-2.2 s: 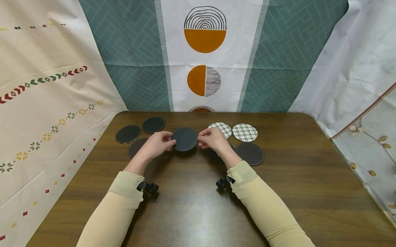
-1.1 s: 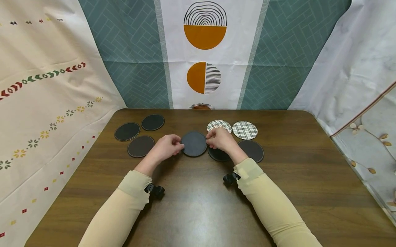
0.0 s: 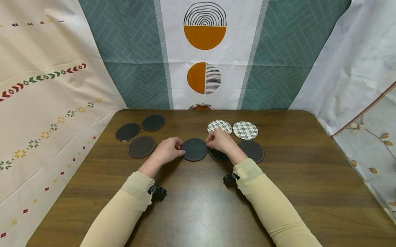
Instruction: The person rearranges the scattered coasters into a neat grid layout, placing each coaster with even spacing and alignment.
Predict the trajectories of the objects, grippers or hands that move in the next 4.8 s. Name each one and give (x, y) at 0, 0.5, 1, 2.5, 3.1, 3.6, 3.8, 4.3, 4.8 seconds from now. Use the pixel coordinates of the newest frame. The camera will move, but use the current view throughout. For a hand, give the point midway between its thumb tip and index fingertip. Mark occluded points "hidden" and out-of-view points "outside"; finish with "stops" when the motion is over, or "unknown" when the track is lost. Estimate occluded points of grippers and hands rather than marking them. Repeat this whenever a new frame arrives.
right hand: (205, 144) (205, 145) (205, 145) (191, 128) (183, 126) (175, 127) (173, 127) stops

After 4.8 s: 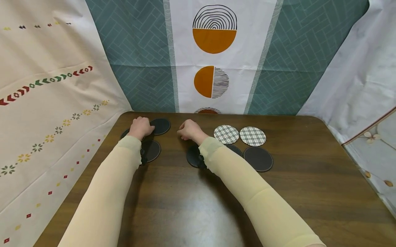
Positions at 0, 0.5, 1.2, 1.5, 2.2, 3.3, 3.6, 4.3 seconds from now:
round black coaster: (160, 126) (164, 129) (168, 131) (168, 131) (182, 125) (198, 129) (200, 130) (201, 133)
left hand: (148, 125) (153, 128) (158, 134) (158, 134) (169, 124) (185, 130) (187, 131) (189, 135)
right hand: (177, 132) (176, 134) (175, 134) (176, 130) (193, 124) (209, 127) (211, 129) (212, 132)

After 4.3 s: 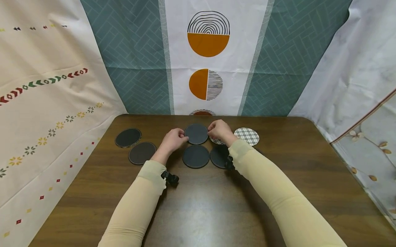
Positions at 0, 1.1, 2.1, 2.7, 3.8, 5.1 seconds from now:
left hand: (184, 136) (184, 137) (175, 136) (149, 141) (129, 151) (131, 153)
right hand: (206, 133) (206, 134) (201, 131) (180, 136) (155, 153) (152, 153)

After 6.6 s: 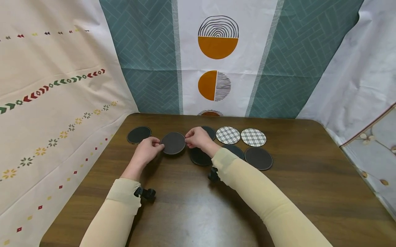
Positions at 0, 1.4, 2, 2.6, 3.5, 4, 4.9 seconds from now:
round dark brown coaster: (173, 143) (176, 150) stops
left hand: (159, 144) (163, 152) (164, 153) unknown
right hand: (183, 140) (187, 148) (187, 148) (187, 148) (186, 144) (174, 137) (163, 134)

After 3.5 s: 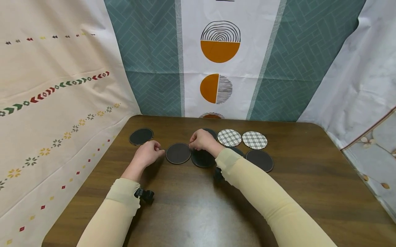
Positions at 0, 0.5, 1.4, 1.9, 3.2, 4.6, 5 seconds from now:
black coaster with worn edge: (141, 137) (141, 137) (141, 137) (141, 137) (157, 135) (166, 131) (172, 128)
left hand: (160, 150) (145, 143) (129, 137) (129, 137) (147, 138) (155, 136) (161, 130)
right hand: (188, 146) (176, 139) (165, 135) (164, 135) (172, 134) (174, 131) (182, 128)

